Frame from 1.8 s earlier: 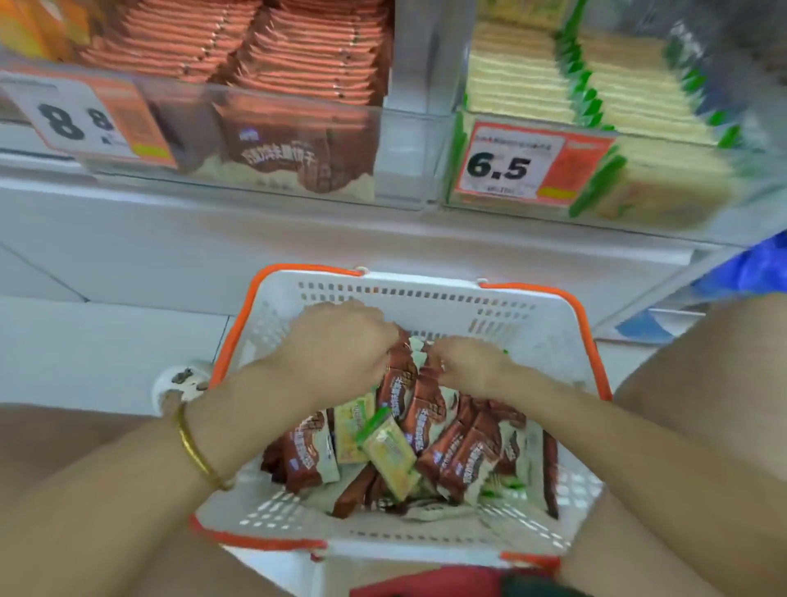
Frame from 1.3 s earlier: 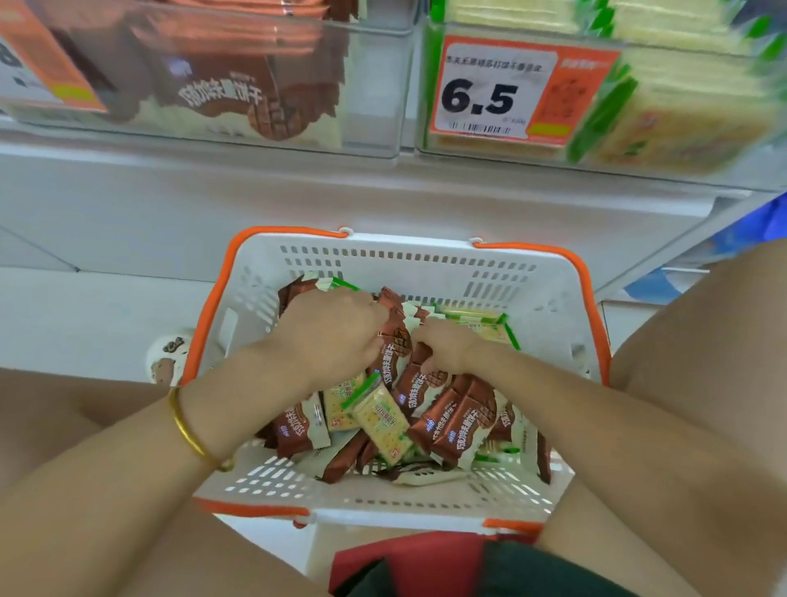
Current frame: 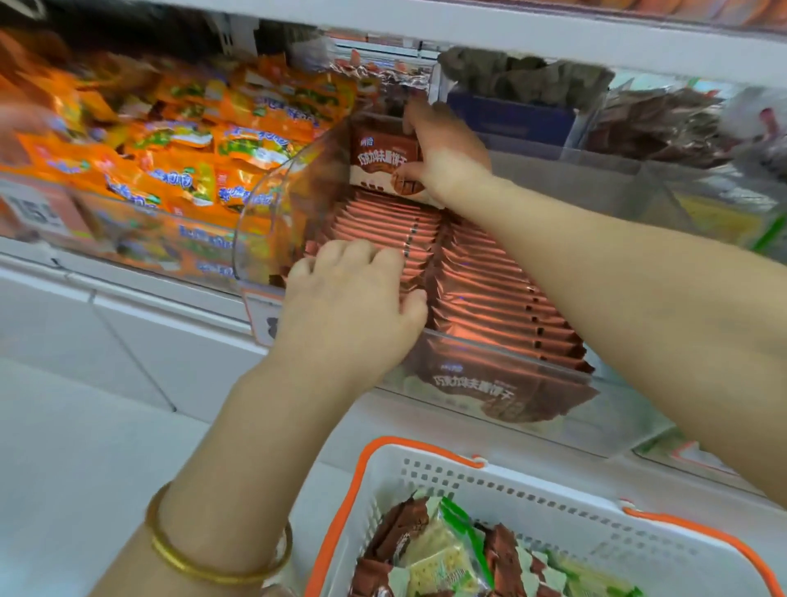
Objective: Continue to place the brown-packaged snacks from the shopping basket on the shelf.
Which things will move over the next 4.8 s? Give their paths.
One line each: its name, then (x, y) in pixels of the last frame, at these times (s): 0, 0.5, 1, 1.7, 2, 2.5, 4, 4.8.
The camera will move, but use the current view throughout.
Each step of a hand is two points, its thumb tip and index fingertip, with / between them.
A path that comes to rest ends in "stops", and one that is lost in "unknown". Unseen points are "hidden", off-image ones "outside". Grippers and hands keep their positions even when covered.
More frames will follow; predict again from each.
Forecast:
brown chocolate waffle packet: (396, 165) (397, 170) (449, 190) (449, 190) (449, 190) (449, 190) hidden hidden
brown chocolate waffle packet: outside outside outside outside outside (581, 415) (480, 237) hidden
left hand: (422, 285)/(398, 261) (426, 280)/(405, 258) (522, 396)/(509, 383) outside outside (524, 328)/(512, 259) (545, 524)/(523, 507) outside
right hand: (402, 163)/(407, 114) (409, 173)/(419, 130) (591, 390)/(582, 371) outside outside (576, 388)/(593, 346) (581, 481)/(584, 471) outside

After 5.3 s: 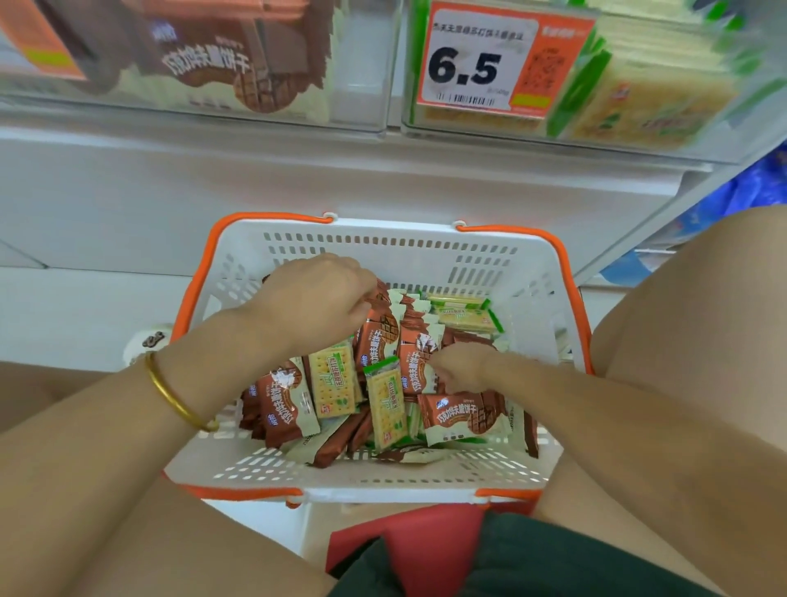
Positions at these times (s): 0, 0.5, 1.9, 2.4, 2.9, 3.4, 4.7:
brown chocolate waffle packet: (464, 415) (451, 402) outside outside outside hidden hidden
brown chocolate waffle packet: (483, 375) (483, 375) (483, 375) (483, 375) (483, 375) (490, 386) outside
left hand: (369, 289)/(371, 287) (383, 306)/(385, 295) outside outside (343, 236)/(338, 241) (386, 316)/(386, 310) outside
right hand: (451, 389)/(451, 383) (428, 401)/(425, 387) outside outside (411, 258)/(402, 248) (494, 363)/(486, 336) outside

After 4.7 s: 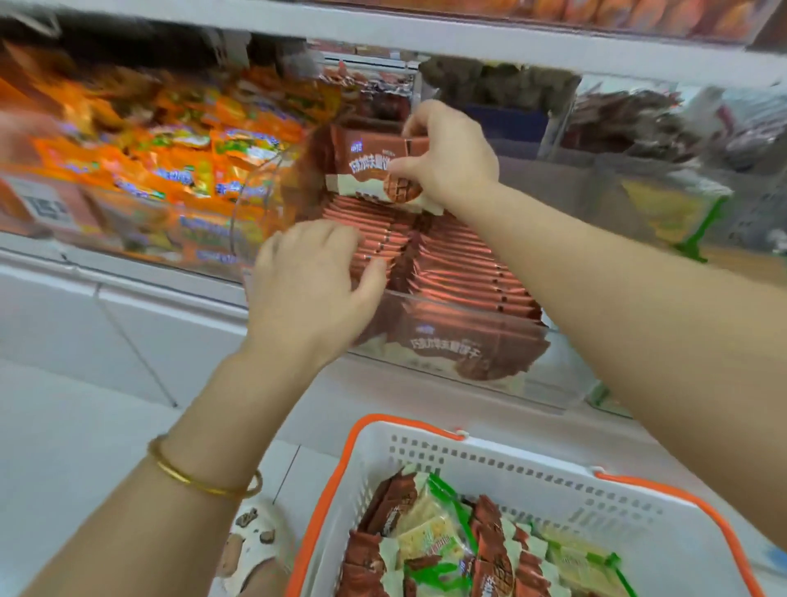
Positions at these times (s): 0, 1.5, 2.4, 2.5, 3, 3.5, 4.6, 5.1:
brown chocolate waffle packet: (382, 170) hidden (407, 213) (407, 213) hidden hidden hidden hidden
brown chocolate waffle packet: (492, 569) (471, 577) (486, 529) (484, 521) (385, 182) (359, 180) hidden hidden
left hand: (379, 256)/(355, 255) (438, 473)/(434, 448) (485, 511)/(471, 476) (485, 492)/(477, 479) (364, 261)/(349, 267) (356, 258)/(359, 265) outside/(538, 588) outside/(543, 592)
right hand: (387, 153)/(405, 133) (477, 558)/(461, 541) (506, 518)/(509, 490) (507, 512)/(504, 455) (396, 161)/(403, 138) (371, 180)/(384, 140) outside outside

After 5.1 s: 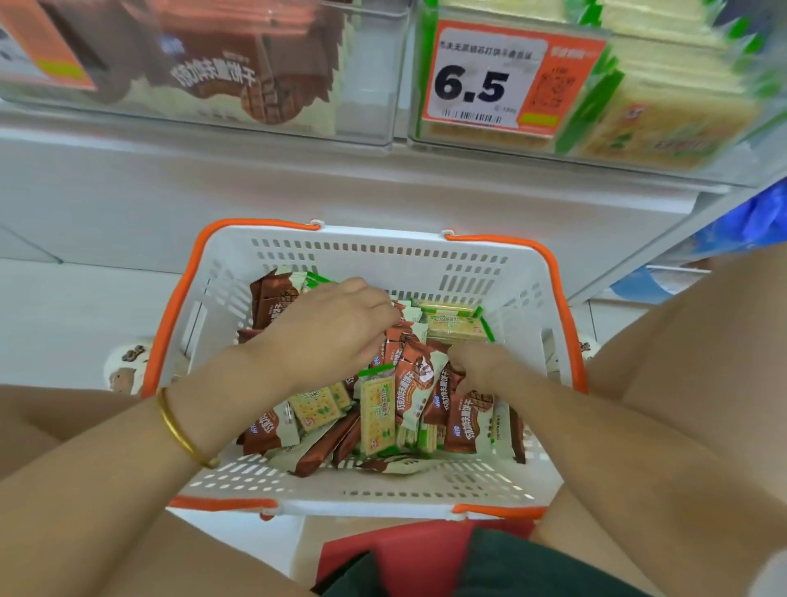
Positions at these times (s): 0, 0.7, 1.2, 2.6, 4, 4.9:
brown chocolate waffle packet: (470, 416) (170, 65) outside outside outside outside
brown chocolate waffle packet: hidden (423, 390) (423, 390) (423, 390) outside outside
left hand: (378, 335)/(385, 326) (147, 27)/outside outside (337, 267)/(339, 254) outside outside
right hand: (459, 391)/(461, 373) (189, 49)/outside outside (405, 262)/(404, 246) outside outside

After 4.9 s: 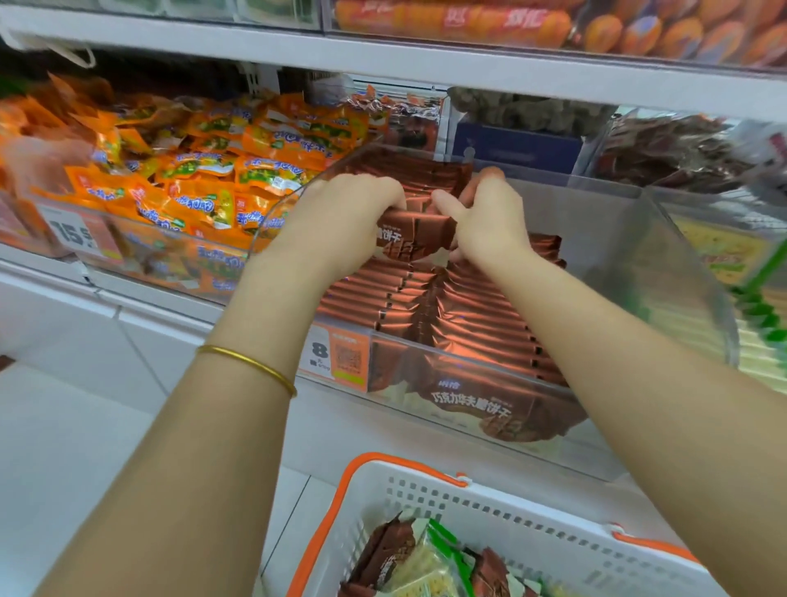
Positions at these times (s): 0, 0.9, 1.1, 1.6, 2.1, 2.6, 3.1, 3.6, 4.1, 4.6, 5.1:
brown chocolate waffle packet: (411, 236) (398, 232) (394, 232) (404, 235) (385, 245) (385, 245) (385, 245) (385, 245) hidden hidden hidden
brown chocolate waffle packet: hidden hidden hidden hidden outside outside outside outside (396, 237) (378, 237) (377, 251)
left hand: (370, 218)/(402, 202) (372, 241)/(378, 214) (389, 253)/(392, 219) (389, 248)/(400, 224) outside outside outside outside/(530, 551) (398, 335)/(371, 319) (398, 329)/(376, 310) (443, 533)/(430, 507)
right hand: (432, 186)/(460, 193) (430, 225)/(456, 223) (428, 222)/(452, 219) (454, 220)/(477, 197) outside outside outside (658, 595)/(590, 531) (406, 218)/(429, 198) (398, 231)/(435, 173) (494, 535)/(516, 533)

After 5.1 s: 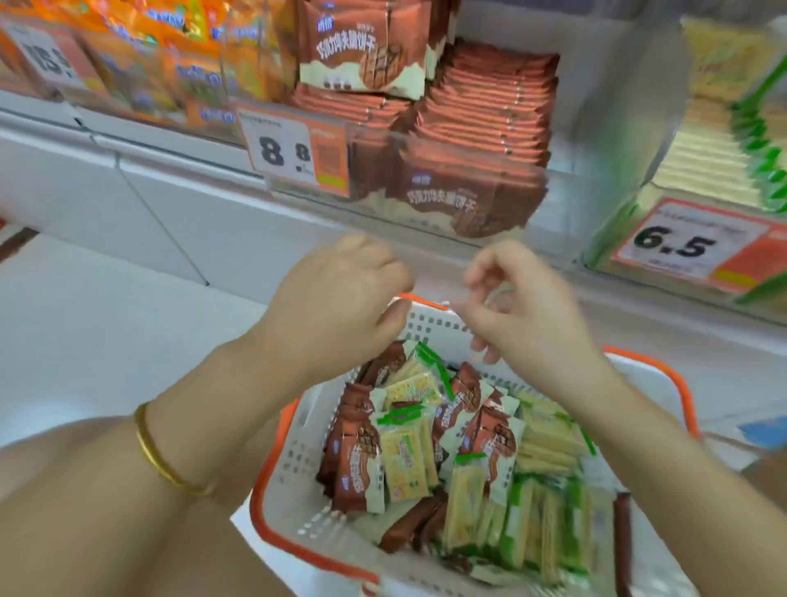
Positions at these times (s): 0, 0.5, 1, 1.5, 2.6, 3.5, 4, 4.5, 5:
brown chocolate waffle packet: (457, 406) (456, 412) (471, 376) (419, 12) (343, 70) (343, 70) (343, 70) hidden hidden
brown chocolate waffle packet: hidden hidden hidden (478, 389) (478, 389) (486, 378) (424, 81) (340, 59) (353, 55)
left hand: (408, 291)/(402, 287) (415, 380)/(412, 369) (456, 379)/(451, 336) (339, 75)/(327, 38) (441, 290)/(430, 292) (461, 379)/(456, 340) (358, 115)/(319, 25) (351, 159)/(328, 113) (456, 299)/(442, 294)
right hand: (451, 299)/(465, 287) (460, 409)/(469, 370) (479, 361)/(490, 338) (425, 8)/outside (463, 314)/(464, 297) (505, 366)/(507, 348) (444, 58)/(470, 30) (364, 53)/outside (485, 274)/(502, 271)

